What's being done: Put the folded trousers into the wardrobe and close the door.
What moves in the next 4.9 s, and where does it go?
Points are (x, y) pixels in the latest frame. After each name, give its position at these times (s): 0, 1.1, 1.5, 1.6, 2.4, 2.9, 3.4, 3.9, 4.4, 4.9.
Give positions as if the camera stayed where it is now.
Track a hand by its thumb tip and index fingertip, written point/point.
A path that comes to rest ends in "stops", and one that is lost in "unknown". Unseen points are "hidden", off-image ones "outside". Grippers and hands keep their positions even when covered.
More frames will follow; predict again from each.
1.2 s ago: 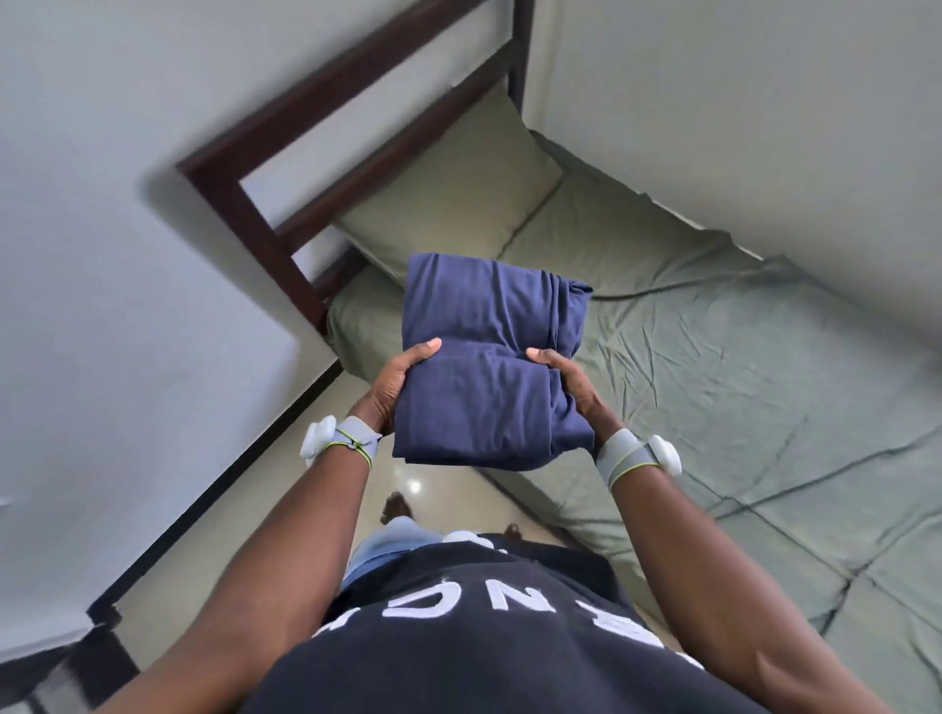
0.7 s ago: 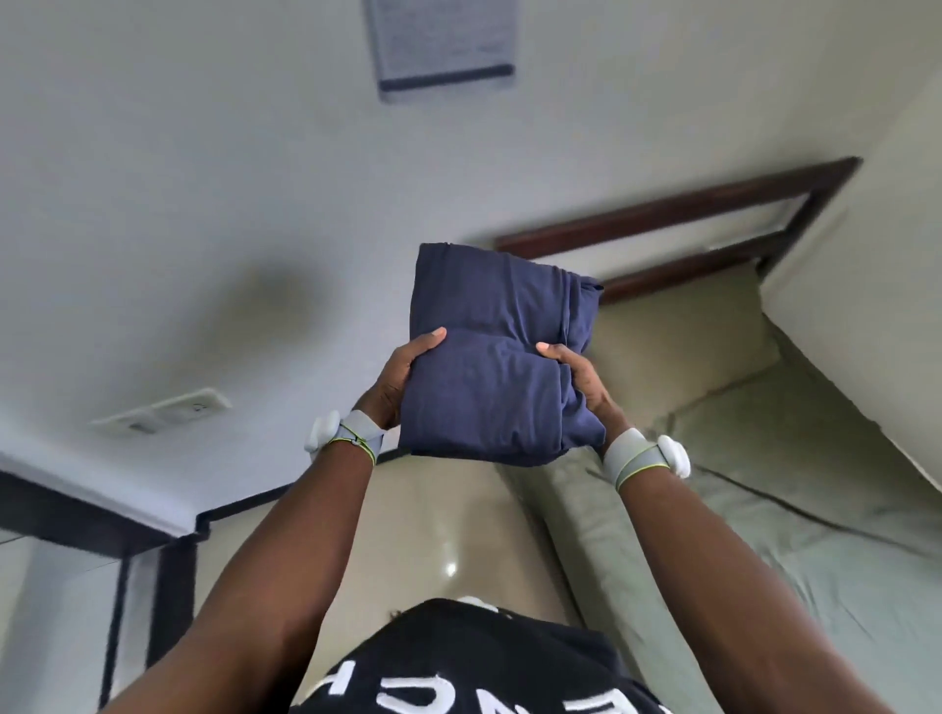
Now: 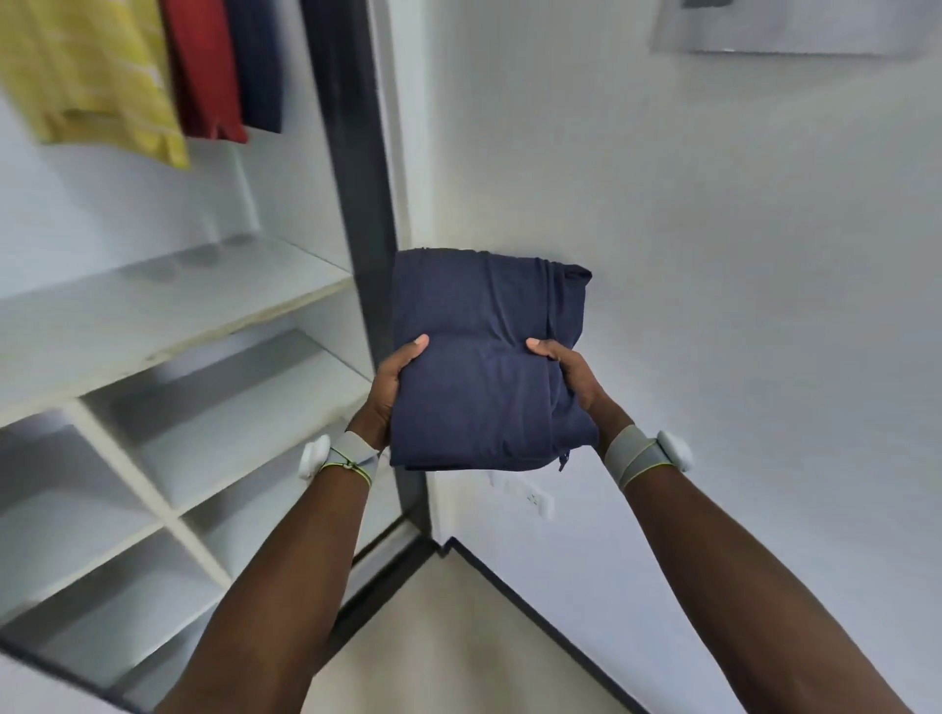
stack of folded navy trousers: (486, 361) (249, 273) (237, 250) (237, 247) (228, 242) stops
light wood-grain sliding wardrobe door: (37, 692) (37, 692) (37, 692) (37, 692) (37, 692) (37, 692) (37, 692) outside outside outside
left hand: (431, 343)/(451, 345) (204, 278)/(199, 280) (192, 252)/(196, 260) (190, 250)/(196, 259) (179, 280)/(182, 292) (211, 329)/(207, 344) (11, 432)/(6, 433) outside outside outside

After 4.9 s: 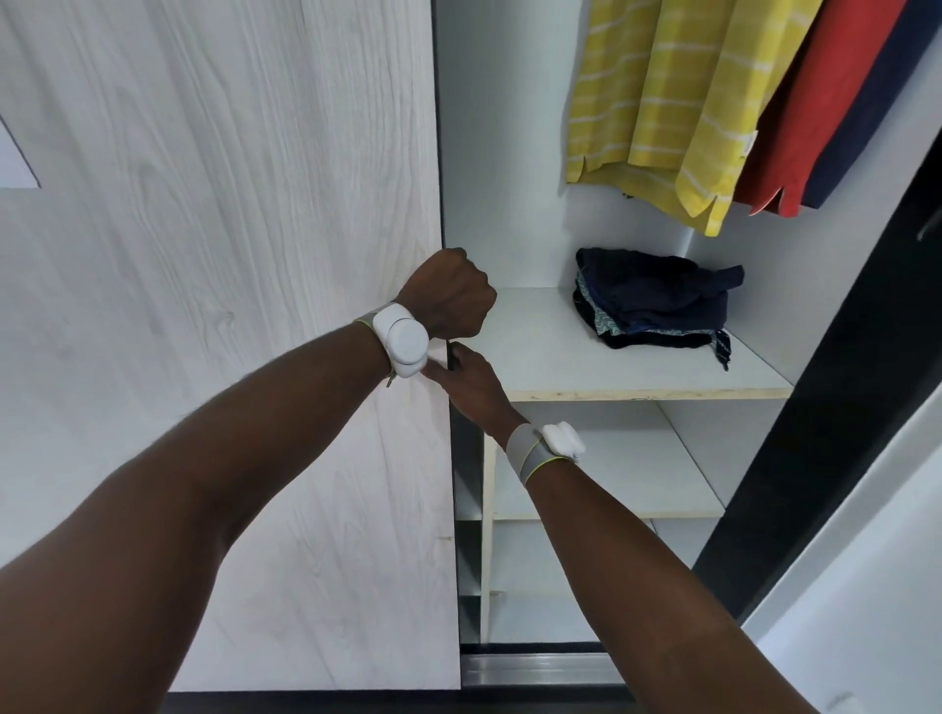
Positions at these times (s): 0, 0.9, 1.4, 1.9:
light wood-grain sliding wardrobe door: (235, 339) (521, 320) (593, 309) (611, 309)
left hand: (461, 299)/(466, 306) (748, 329)/(723, 338) (860, 326)/(845, 325) (884, 330)/(879, 327)
right hand: (426, 360)/(439, 365) (704, 360)/(702, 345) (814, 356)/(797, 358) (839, 359)/(818, 363)

